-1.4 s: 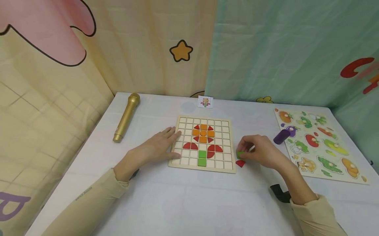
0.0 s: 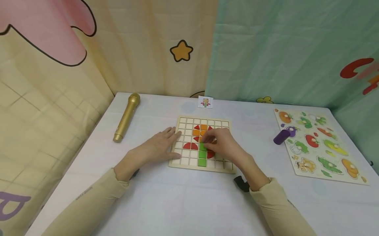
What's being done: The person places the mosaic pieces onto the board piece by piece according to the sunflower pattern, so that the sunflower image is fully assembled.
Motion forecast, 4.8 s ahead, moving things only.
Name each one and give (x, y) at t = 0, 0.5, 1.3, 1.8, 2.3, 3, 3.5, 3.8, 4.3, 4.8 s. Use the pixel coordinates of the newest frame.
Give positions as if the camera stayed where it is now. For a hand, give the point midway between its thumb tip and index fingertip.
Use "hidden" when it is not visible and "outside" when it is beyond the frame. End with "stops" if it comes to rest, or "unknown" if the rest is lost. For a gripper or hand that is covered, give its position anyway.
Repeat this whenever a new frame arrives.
red quarter-circle mosaic tile: (240, 163) (240, 163) (240, 163) (240, 163) (240, 163) (238, 158) (221, 149) (208, 147) (196, 149) (196, 152)
right hand: (201, 146) (205, 147) (209, 152) (226, 155) (237, 166) (236, 162) (217, 154) (205, 148) (194, 150) (193, 156)

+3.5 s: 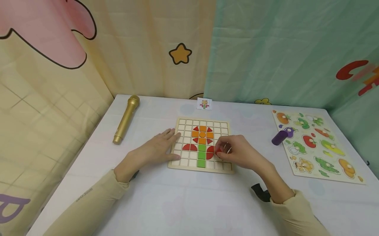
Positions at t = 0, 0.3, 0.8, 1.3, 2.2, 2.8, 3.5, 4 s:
red quarter-circle mosaic tile: (220, 150) (208, 148) (196, 150) (195, 153) stops
right hand: (216, 155) (204, 149) (194, 151) (192, 157) (192, 157) (198, 151) (209, 153) (202, 156)

